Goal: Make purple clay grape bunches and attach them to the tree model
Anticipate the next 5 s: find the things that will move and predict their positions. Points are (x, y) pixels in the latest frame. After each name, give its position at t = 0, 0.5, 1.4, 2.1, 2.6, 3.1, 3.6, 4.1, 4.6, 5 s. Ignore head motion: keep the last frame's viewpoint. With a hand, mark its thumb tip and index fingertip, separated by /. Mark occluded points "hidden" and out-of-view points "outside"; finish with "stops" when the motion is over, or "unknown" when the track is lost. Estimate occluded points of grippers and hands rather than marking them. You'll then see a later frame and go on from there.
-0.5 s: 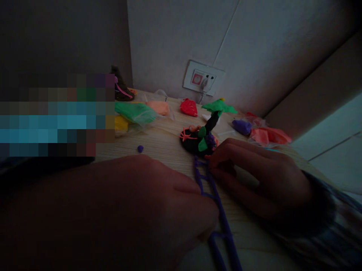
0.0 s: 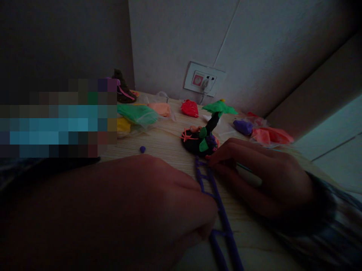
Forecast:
flattened lump of purple clay: hidden hidden hidden hidden (105, 232) (109, 231) (169, 172) (208, 195) (208, 201) (193, 179)
right hand: (216, 163)/(210, 172) (224, 159)/(212, 167) (216, 169)/(207, 179) (230, 167)/(206, 177) (235, 161)/(210, 176) (231, 168)/(210, 176) (236, 166)/(209, 173) unknown

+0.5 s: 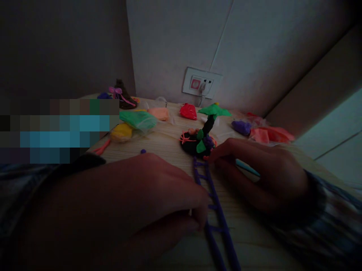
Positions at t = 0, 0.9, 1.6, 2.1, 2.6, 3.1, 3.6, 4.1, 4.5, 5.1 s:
flattened lump of purple clay: hidden hidden hidden (110, 230) (114, 228) (168, 173) (204, 192) (204, 198) (190, 178) (184, 170)
left hand: (205, 210)/(190, 235) (184, 224)/(187, 234) (185, 217)/(175, 225) (118, 148)/(139, 162) (144, 234)/(131, 246) (163, 174)/(182, 189) (205, 194)/(215, 202) (208, 199)/(213, 210) (205, 180)/(206, 194) (198, 173)/(200, 185)
right hand: (221, 159)/(210, 167) (214, 169)/(206, 179) (225, 166)/(204, 177) (230, 161)/(207, 175) (227, 167)/(208, 176) (229, 165)/(206, 173) (232, 195)/(205, 200) (240, 205)/(241, 236) (240, 182)/(246, 211) (226, 171)/(233, 191)

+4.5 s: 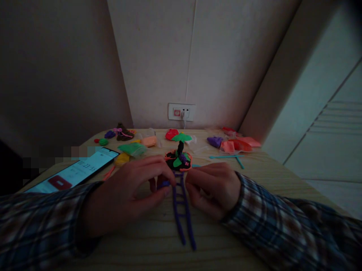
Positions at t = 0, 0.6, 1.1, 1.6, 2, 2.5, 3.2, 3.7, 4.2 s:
right hand: (191, 182)/(196, 199) (189, 177)/(194, 190) (188, 174)/(186, 184) (184, 175)/(193, 192) (190, 170)/(182, 180) (186, 169)/(195, 187) (185, 170)/(193, 184) (186, 172)/(187, 183) (176, 179)/(186, 190)

